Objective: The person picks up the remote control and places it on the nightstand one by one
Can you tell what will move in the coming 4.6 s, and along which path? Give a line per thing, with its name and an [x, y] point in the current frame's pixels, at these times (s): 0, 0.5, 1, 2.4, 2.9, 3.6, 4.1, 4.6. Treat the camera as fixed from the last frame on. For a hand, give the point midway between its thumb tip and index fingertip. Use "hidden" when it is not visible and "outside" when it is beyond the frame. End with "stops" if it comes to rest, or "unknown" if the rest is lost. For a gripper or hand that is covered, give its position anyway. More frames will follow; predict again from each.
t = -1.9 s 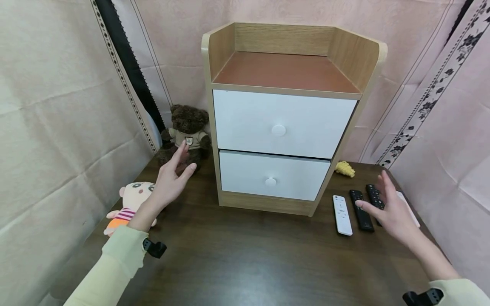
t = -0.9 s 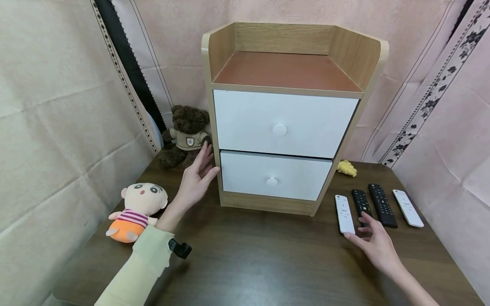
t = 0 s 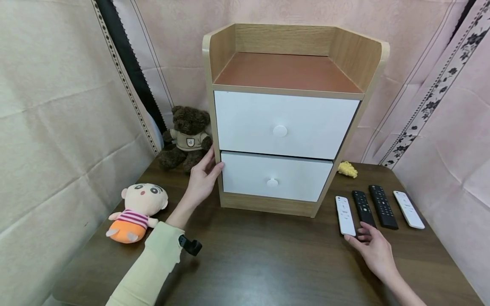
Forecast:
white remote control: [345, 216] [345, 216] [345, 215] [360, 208] [368, 197] [380, 177] [386, 169] [378, 159]
right hand: [352, 229] [344, 230] [344, 229] [366, 224] [375, 214] [388, 200] [393, 195] [386, 188]

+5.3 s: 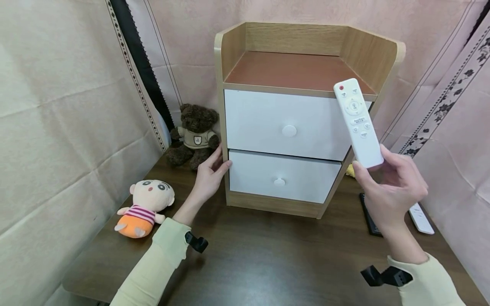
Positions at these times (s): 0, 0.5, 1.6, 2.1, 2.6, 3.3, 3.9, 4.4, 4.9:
white remote control: [358, 122] [329, 92] [270, 58] [256, 56] [253, 69] stops
right hand: [368, 151] [338, 121] [271, 76] [255, 73] [249, 82] [248, 75] [306, 86] [419, 155] [392, 195]

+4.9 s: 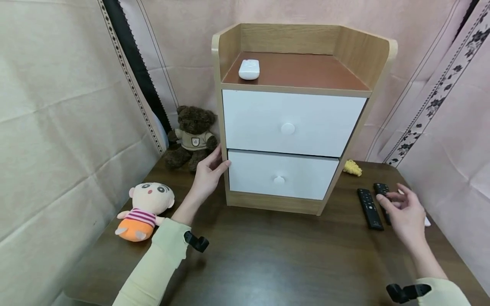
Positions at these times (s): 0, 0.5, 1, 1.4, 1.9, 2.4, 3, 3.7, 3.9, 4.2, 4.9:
short black remote control: [371, 209] [371, 209] [371, 209] [373, 210] [378, 209] [382, 208] [391, 200] [414, 185] [423, 179] [431, 167] [405, 150]
right hand: [388, 190] [383, 220] [381, 221] [377, 224] [374, 224] [376, 223] [386, 218] [386, 209] [387, 206] [389, 198] [387, 181]

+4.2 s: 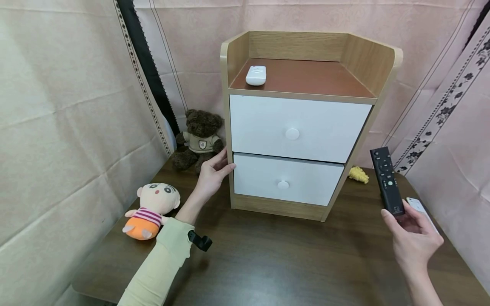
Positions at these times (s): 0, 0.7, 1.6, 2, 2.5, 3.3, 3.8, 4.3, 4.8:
short black remote control: [387, 181] [385, 161] [373, 113] [353, 93] [327, 72] [296, 54] [288, 61] [286, 73] [284, 74]
right hand: [393, 206] [391, 189] [381, 140] [360, 120] [333, 97] [297, 74] [289, 76] [287, 79] [283, 80]

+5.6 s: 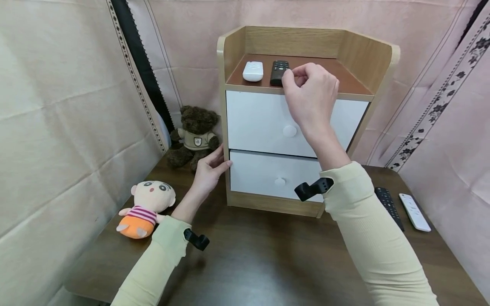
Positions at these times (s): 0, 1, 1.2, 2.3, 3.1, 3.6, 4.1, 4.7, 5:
right hand: [289, 72] [409, 125] [412, 145] [404, 211] [403, 220] [402, 221] [399, 222] [397, 223] [395, 224]

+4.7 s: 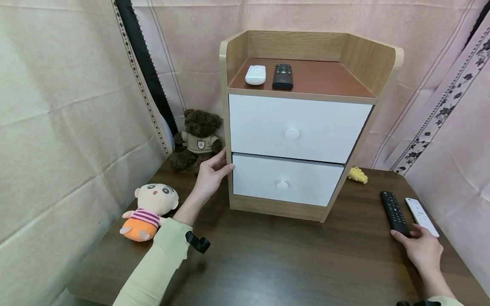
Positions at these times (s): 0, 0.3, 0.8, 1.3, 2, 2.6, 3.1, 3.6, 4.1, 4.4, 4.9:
long black remote control: [395, 213] [395, 213] [395, 215] [395, 215] [396, 217] [395, 215] [398, 203] [402, 193] [404, 182] [408, 178] [412, 171]
right hand: [403, 228] [401, 228] [403, 231] [404, 233] [408, 233] [409, 229] [413, 222] [418, 212] [422, 205] [425, 202] [429, 195]

